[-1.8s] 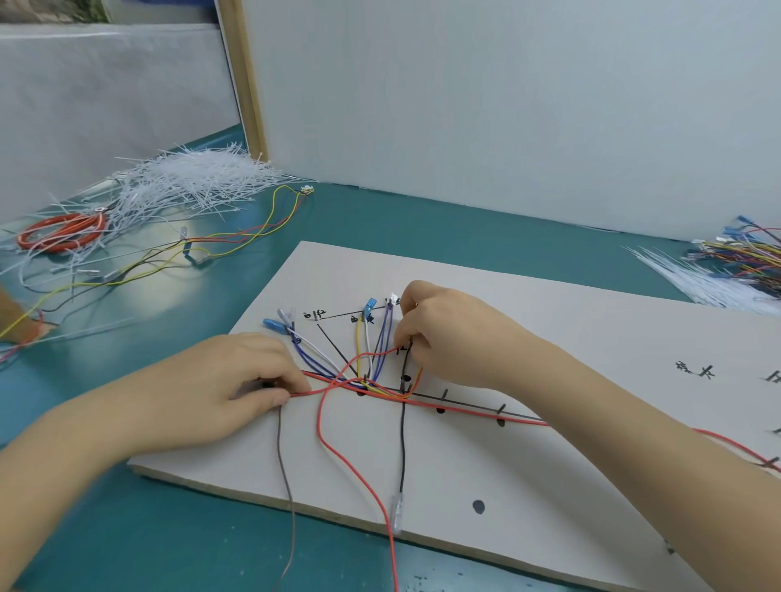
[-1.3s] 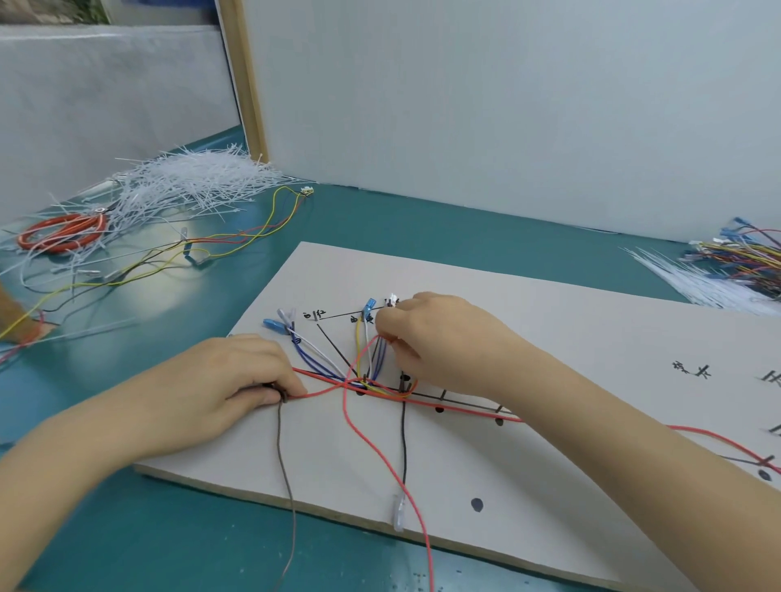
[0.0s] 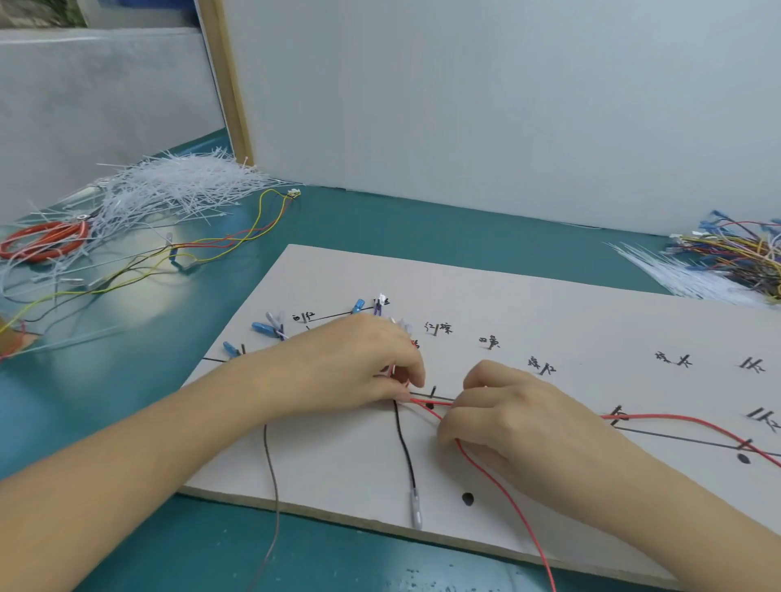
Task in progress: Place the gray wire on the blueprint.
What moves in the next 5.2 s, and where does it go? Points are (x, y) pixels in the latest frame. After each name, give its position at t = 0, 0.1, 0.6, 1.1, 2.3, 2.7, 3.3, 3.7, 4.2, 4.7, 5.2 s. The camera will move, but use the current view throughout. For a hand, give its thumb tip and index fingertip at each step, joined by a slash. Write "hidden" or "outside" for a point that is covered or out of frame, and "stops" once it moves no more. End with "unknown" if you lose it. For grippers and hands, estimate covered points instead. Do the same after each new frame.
red wire: (470, 459) (483, 457) (518, 416) (554, 415) (509, 416) (531, 416) stops
gray wire: (277, 507) (277, 507) (277, 507) (277, 507) (277, 507) (277, 507) (303, 428) (459, 447) (457, 461) (456, 464) (458, 468)
left hand: (414, 390)/(418, 384) (416, 392)/(417, 390) (417, 392)/(418, 400) (417, 392)/(419, 400) (408, 387)/(424, 383) (327, 324)/(332, 330) (323, 342)/(332, 326) (320, 344)/(335, 322) (313, 345)/(329, 325) (303, 346)/(321, 323) (291, 299)/(308, 280)
right hand: (471, 445)/(462, 459) (485, 455)/(471, 467) (538, 424)/(525, 420) (635, 396)/(627, 416) (543, 408)/(535, 416) unknown

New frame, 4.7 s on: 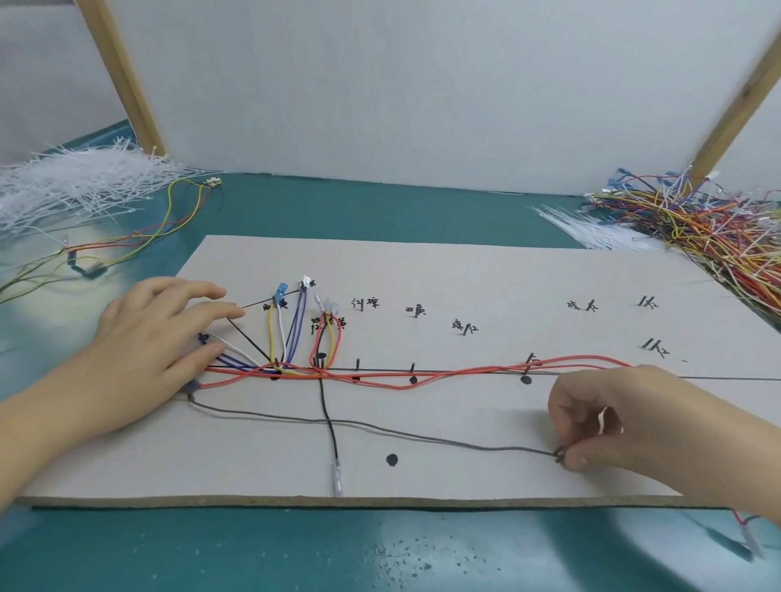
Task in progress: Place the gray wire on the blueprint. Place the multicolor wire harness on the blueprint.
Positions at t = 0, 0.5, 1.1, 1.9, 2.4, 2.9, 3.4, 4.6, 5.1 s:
multicolor wire harness with white connector: (72, 254) (72, 254) (74, 252) (356, 143) (437, 240) (327, 238) (288, 224) (442, 217) (446, 210)
left hand: (221, 338)/(242, 312) (200, 290)/(222, 269) (195, 234)/(183, 216) (333, 152)/(333, 148) (369, 269)/(406, 211) (253, 246)/(247, 252) (152, 246)/(163, 258) (430, 186)/(438, 178) (421, 156)/(425, 142)
right hand: (557, 459)/(568, 444) (527, 445)/(506, 401) (485, 284)/(484, 300) (495, 244)/(470, 251) (547, 179)/(545, 180) (499, 184)/(486, 182) (516, 178)/(504, 172) (451, 202)/(442, 241) (419, 166)/(422, 155)

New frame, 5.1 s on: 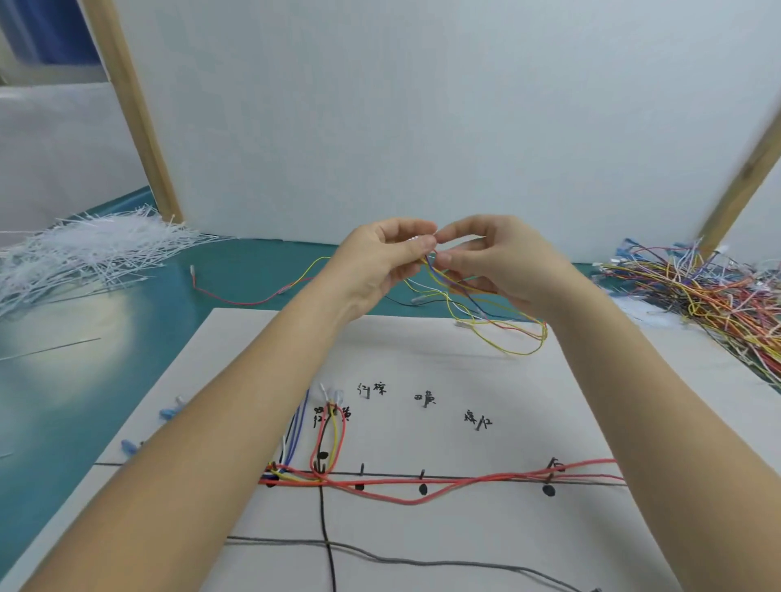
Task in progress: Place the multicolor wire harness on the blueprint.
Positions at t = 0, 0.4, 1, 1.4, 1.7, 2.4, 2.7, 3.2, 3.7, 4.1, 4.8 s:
multicolor wire harness with white connector: (458, 305) (471, 313) (474, 320) (471, 313) (464, 308) (477, 216) (464, 244) (491, 243) (463, 324) (471, 251) (474, 263)
left hand: (431, 243)/(435, 231) (426, 268)/(433, 248) (431, 275)/(440, 260) (423, 275)/(437, 260) (403, 280)/(411, 276) (344, 169)/(348, 160) (305, 150)/(305, 146) (313, 187)/(320, 193) (400, 208)/(408, 216) (336, 178)/(336, 185) (333, 209)/(331, 222)
right hand: (429, 254)/(432, 244) (422, 280)/(427, 280) (429, 295)/(433, 287) (425, 275)/(426, 269) (427, 284)/(423, 280) (496, 232)/(491, 251) (495, 273)/(480, 278) (585, 246)/(553, 215) (416, 257)/(413, 251) (527, 250)/(522, 249) (565, 236)/(571, 235)

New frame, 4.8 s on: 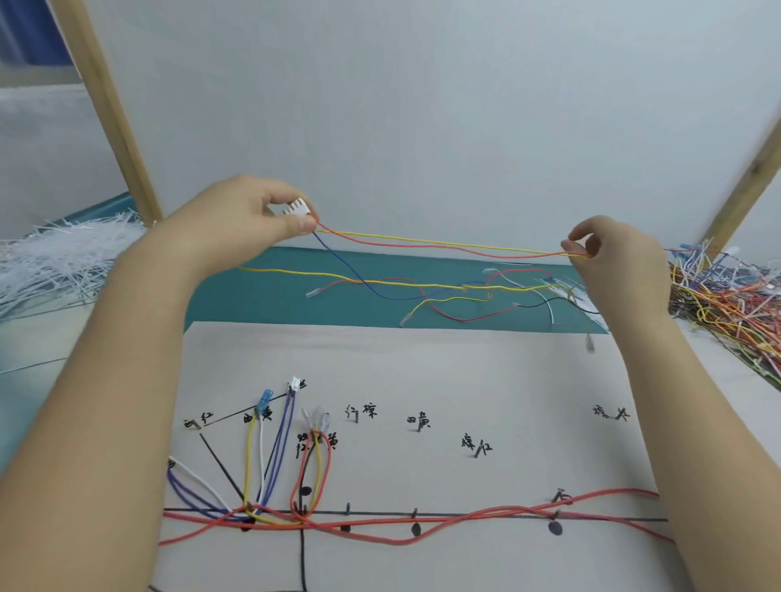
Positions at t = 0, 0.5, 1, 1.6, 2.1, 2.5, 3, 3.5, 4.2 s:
multicolor wire harness with white connector: (470, 271) (448, 323) (450, 281) (451, 270) (468, 250) (465, 250) (449, 263) (438, 259) (432, 252)
left hand: (316, 216)/(314, 231) (376, 170)/(366, 191) (333, 241)/(323, 229) (324, 173)/(317, 186) (297, 181)/(286, 196) (262, 152)/(254, 168) (236, 176)/(230, 184) (224, 185)/(218, 199) (225, 203)/(218, 209)
right hand: (567, 240)/(573, 239) (383, 260)/(390, 220) (475, 286)/(477, 287) (466, 318)/(487, 283) (555, 231)/(544, 227) (521, 238)/(539, 219) (525, 257)/(503, 259) (506, 280)/(507, 271) (514, 241)/(513, 244)

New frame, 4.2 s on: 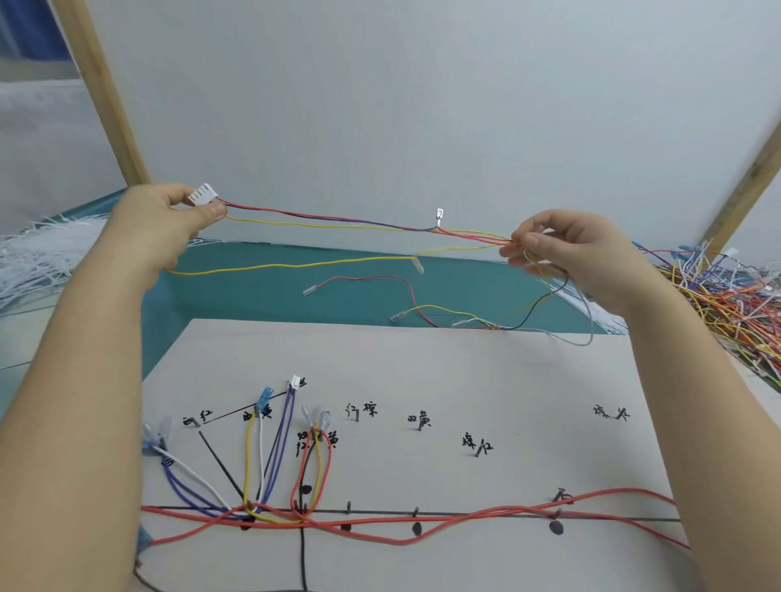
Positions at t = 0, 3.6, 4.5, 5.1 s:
multicolor wire harness with white connector: (433, 250) (372, 305) (393, 330) (415, 327)
left hand: (225, 199)/(218, 205) (88, 104)/(128, 126) (321, 197)/(334, 189) (437, 308)/(425, 308)
right hand: (516, 240)/(515, 243) (428, 319)/(418, 324) (456, 308)/(445, 313) (447, 309)/(454, 310)

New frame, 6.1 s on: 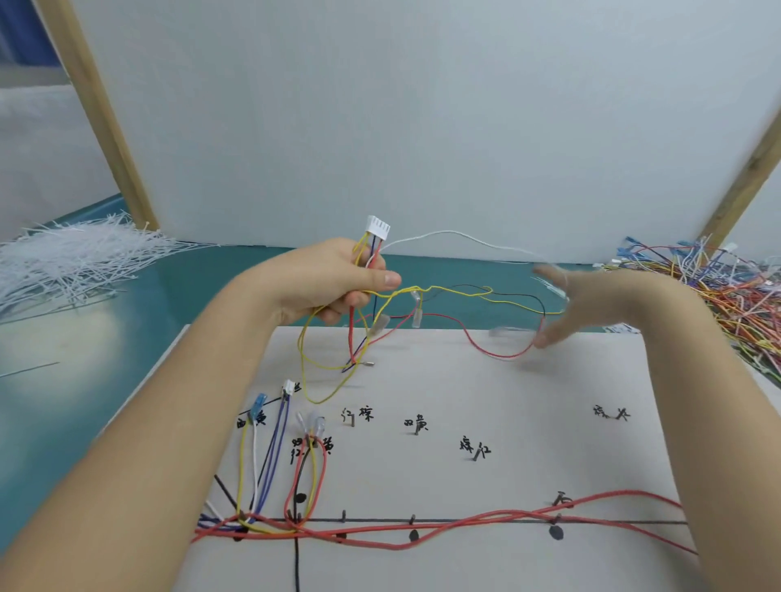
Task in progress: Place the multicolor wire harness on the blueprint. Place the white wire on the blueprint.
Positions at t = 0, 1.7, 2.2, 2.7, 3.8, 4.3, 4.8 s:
multicolor wire harness with white connector: (409, 299) (331, 335) (367, 273) (427, 293) (482, 430) outside outside
right hand: (532, 345)/(530, 270) (347, 395)/(357, 392) (491, 317)/(460, 313) (496, 206)/(491, 190) unknown

